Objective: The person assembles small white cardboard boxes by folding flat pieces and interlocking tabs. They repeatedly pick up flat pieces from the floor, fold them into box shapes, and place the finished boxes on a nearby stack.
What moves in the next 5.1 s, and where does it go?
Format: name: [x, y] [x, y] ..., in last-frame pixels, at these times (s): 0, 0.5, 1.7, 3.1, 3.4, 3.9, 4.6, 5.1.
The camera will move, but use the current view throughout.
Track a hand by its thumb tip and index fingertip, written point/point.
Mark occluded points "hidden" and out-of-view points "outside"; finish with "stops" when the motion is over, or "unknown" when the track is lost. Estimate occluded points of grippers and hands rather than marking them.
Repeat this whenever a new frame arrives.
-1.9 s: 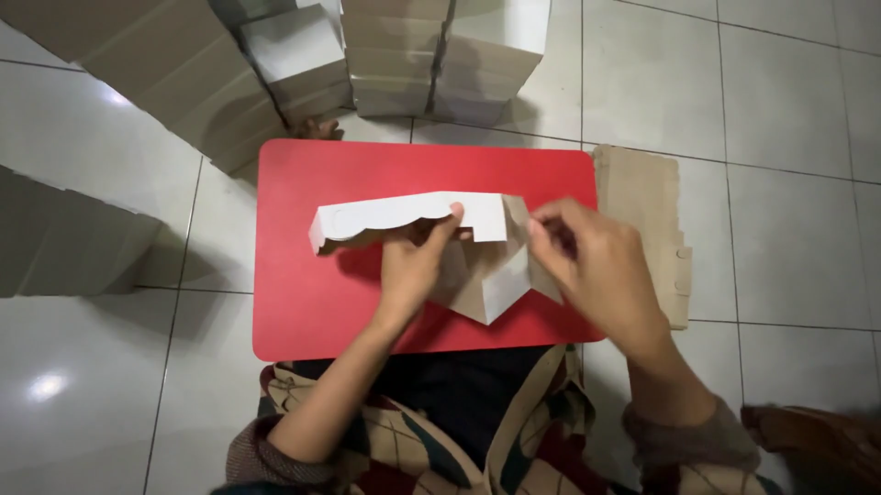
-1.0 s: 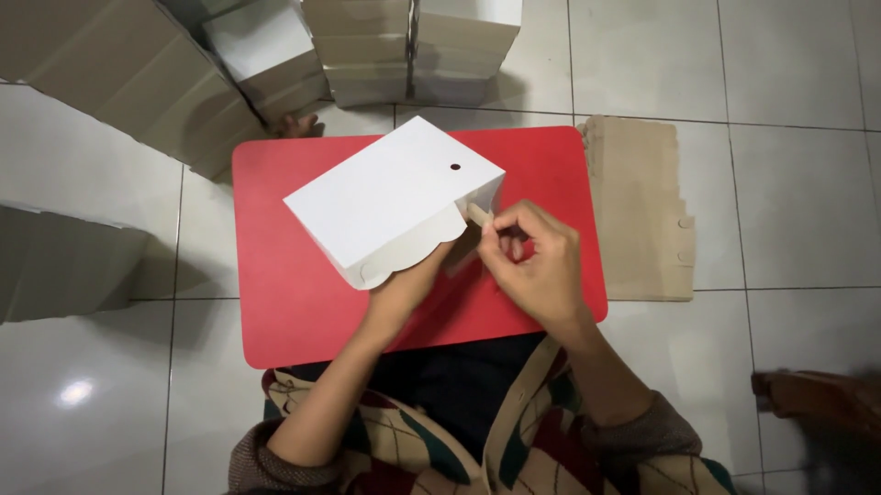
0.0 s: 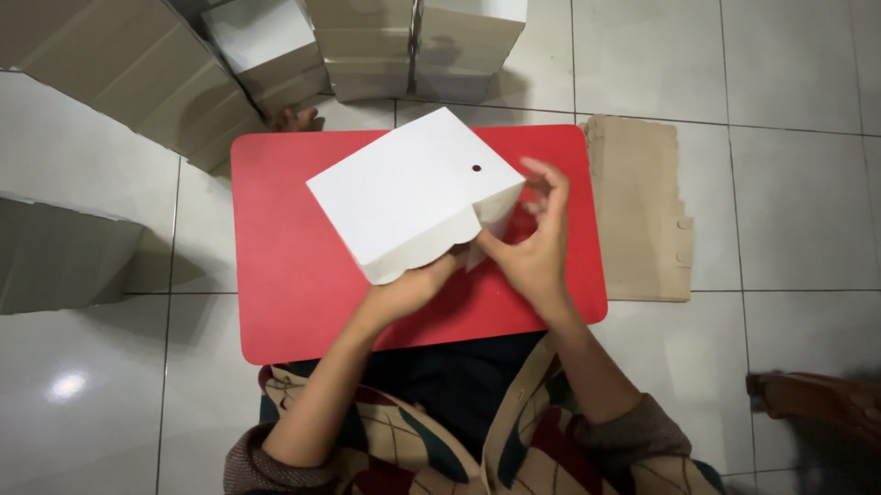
white cardboard box: [416, 195] [401, 203] [396, 202] [451, 206] [456, 207] [451, 211] [447, 220] [445, 220]
left hand: [451, 229]/[463, 220] [473, 264]/[452, 234] [471, 230]/[447, 221] [415, 283]/[370, 200] [404, 272]/[407, 183] [402, 268]/[400, 195] [452, 277]/[469, 202] [476, 273]/[489, 204]
right hand: [470, 224]/[531, 168] [449, 244]/[497, 167] [462, 231]/[472, 240] [511, 236]/[533, 163] [518, 225]/[509, 177] [504, 248]/[493, 204] [495, 274]/[514, 191] [497, 269]/[526, 217]

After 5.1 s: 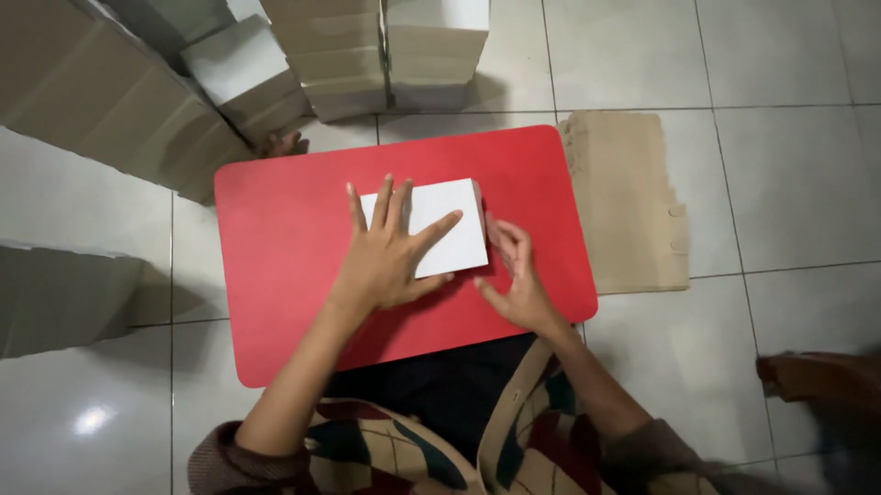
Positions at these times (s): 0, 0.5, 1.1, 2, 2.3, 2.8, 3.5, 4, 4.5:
white cardboard box: [427, 230] [428, 236] [476, 76] outside outside stops
white and brown cardboard box blank: [624, 202] [624, 202] [624, 202] [624, 202] [624, 202] [623, 184] [622, 191] [716, 135] [480, 179]
left hand: [452, 281]/[460, 213] [444, 286]/[430, 198] [436, 117]/[405, 62] [450, 22]/outside [571, 119]/[542, 50] [639, 244]/[660, 207] [646, 280]/[655, 221] [736, 109]/[753, 92] [470, 269]/[489, 237]
right hand: [476, 276]/[500, 221] [475, 221]/[477, 193] [538, 87]/[546, 71] outside [639, 76]/[654, 65] [672, 262]/[703, 260] [707, 251]/[709, 256] [850, 144]/[855, 130] [603, 299]/[580, 261]

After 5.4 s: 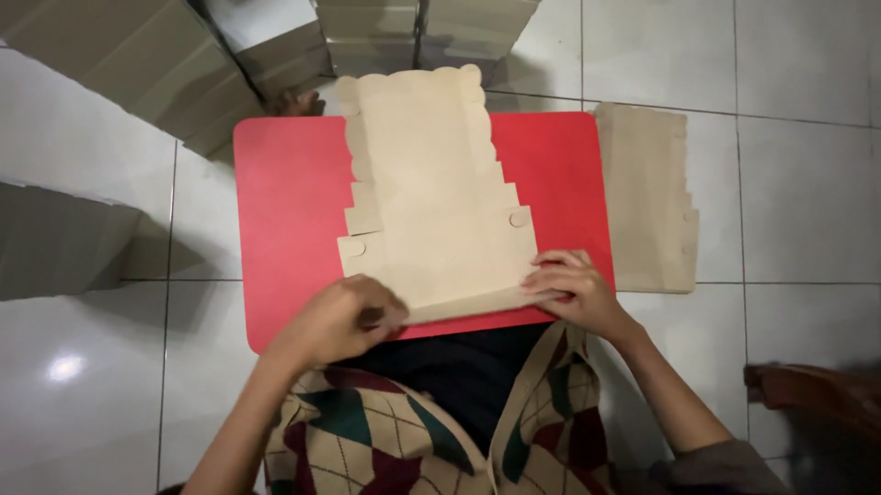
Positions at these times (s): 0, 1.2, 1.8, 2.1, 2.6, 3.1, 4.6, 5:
white and brown cardboard box blank: [429, 203] [439, 212] [446, 222] [435, 223] [452, 229] [452, 233] [453, 232] [450, 242]
left hand: [395, 333]/[404, 319] [364, 331]/[392, 292] [409, 226]/[365, 183] [467, 248]/[462, 201] [454, 230]/[438, 186] [453, 229]/[451, 177] [530, 276]/[512, 223] [511, 266]/[497, 259]
right hand: [527, 301]/[527, 293] [545, 315]/[518, 290] [513, 216]/[543, 176] [469, 228]/[468, 194] [456, 197]/[452, 149] [454, 212]/[447, 185] [505, 273]/[502, 264] [509, 252]/[521, 257]

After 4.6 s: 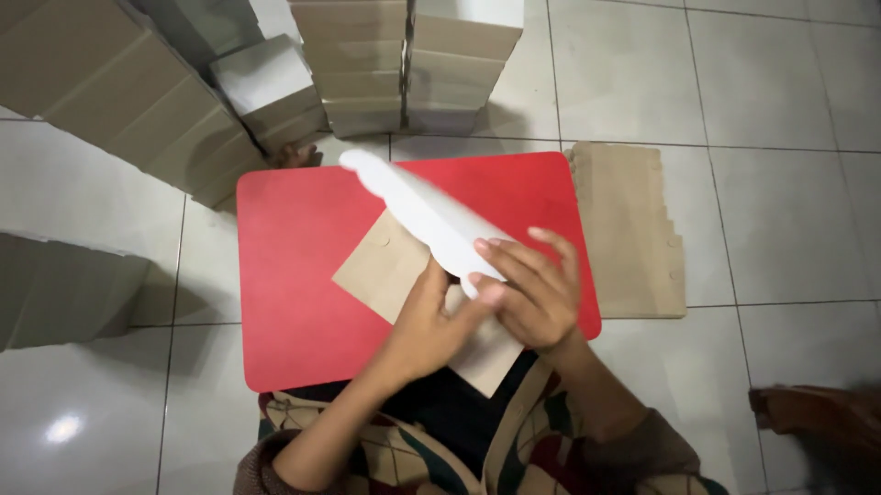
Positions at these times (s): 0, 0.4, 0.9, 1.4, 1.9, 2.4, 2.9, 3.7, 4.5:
white and brown cardboard box blank: [434, 261] [429, 270] [397, 254] [398, 250] [389, 239] [431, 242] [423, 239] [374, 246] [362, 238]
left hand: [496, 293]/[481, 248] [476, 283]/[465, 278] [448, 271]/[445, 257] [447, 276]/[445, 257] [461, 285]/[461, 261] [427, 398]/[407, 307] [408, 359]/[408, 336] [461, 303]/[441, 305] [427, 258]/[408, 282]
right hand: [474, 291]/[472, 284] [477, 272]/[488, 276] [466, 279]/[474, 278] [458, 274]/[464, 278] [456, 264]/[468, 270] [557, 211]/[574, 204] [512, 255]/[540, 233] [460, 290]/[481, 276] [477, 283]/[479, 268]

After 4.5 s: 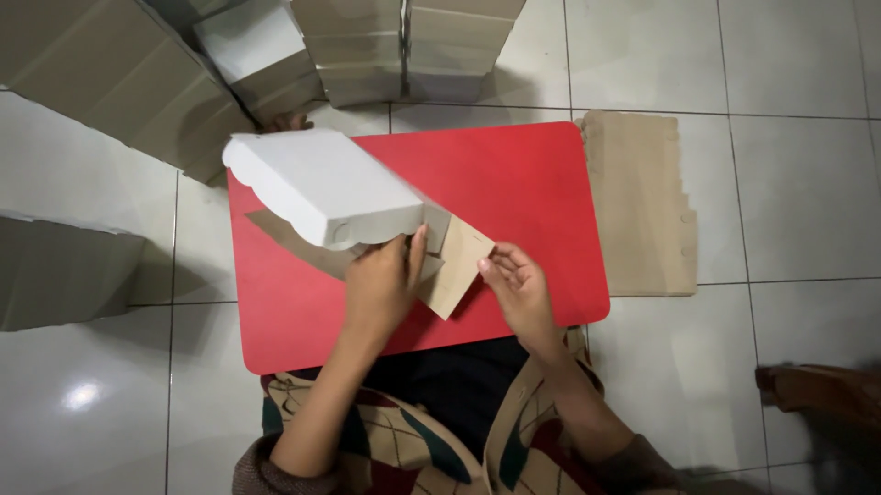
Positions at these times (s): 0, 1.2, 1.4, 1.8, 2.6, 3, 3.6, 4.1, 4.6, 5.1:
white and brown cardboard box blank: [358, 213] [348, 216] [348, 218] [352, 205] [381, 241] [373, 235] [366, 231] stops
left hand: [427, 235]/[408, 260] [423, 248]/[405, 258] [430, 234]/[419, 248] [446, 263]/[427, 253] [453, 266]/[440, 230] [434, 248]/[426, 234] [424, 256]/[409, 240] [406, 260]/[397, 218] [419, 261]/[401, 225] [408, 268]/[394, 222]
right hand: [479, 261]/[482, 245] [448, 248]/[448, 247] [444, 242]/[443, 242] [429, 239]/[440, 238] [434, 264]/[466, 208] [439, 251]/[448, 240] [434, 244]/[443, 261] [419, 256]/[430, 267] [434, 252]/[443, 268] [423, 261]/[434, 271]

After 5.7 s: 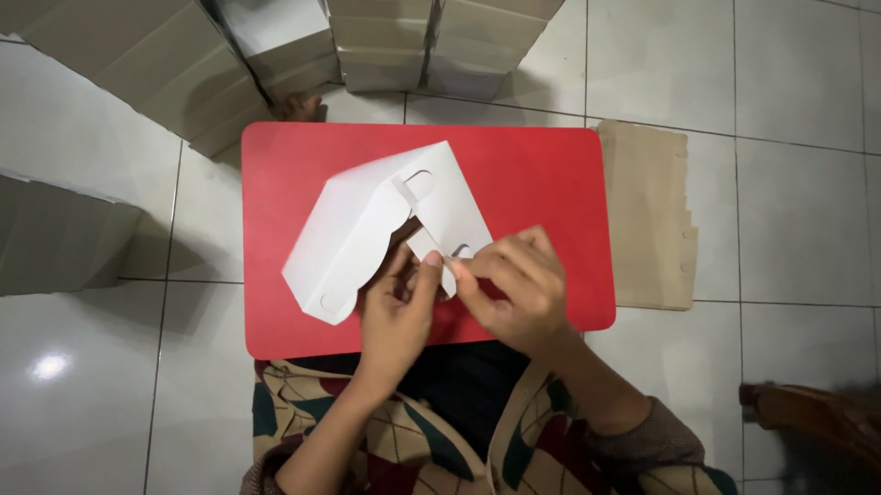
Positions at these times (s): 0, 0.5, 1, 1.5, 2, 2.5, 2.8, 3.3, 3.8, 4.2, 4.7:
white and brown cardboard box blank: [388, 228] [387, 228] [391, 222] [399, 226] [383, 229] [375, 227] [378, 225] [388, 211] [401, 202] [370, 213] [361, 210]
left hand: [431, 269]/[433, 257] [448, 260]/[447, 249] [449, 243]/[442, 234] [450, 253]/[447, 274] [426, 204]/[417, 230] [458, 238]/[424, 237] [450, 262]/[436, 274] [435, 253]/[433, 286] [437, 252]/[435, 274] [429, 249]/[429, 268] [463, 211]/[434, 220]
right hand: [452, 264]/[458, 274] [460, 258]/[466, 274] [474, 248]/[477, 268] [470, 246]/[480, 269] [468, 259]/[476, 273] [468, 260]/[474, 269] [471, 256]/[477, 268] [466, 248]/[474, 273] [462, 252]/[472, 271] [473, 242]/[477, 261] [448, 269]/[462, 279]

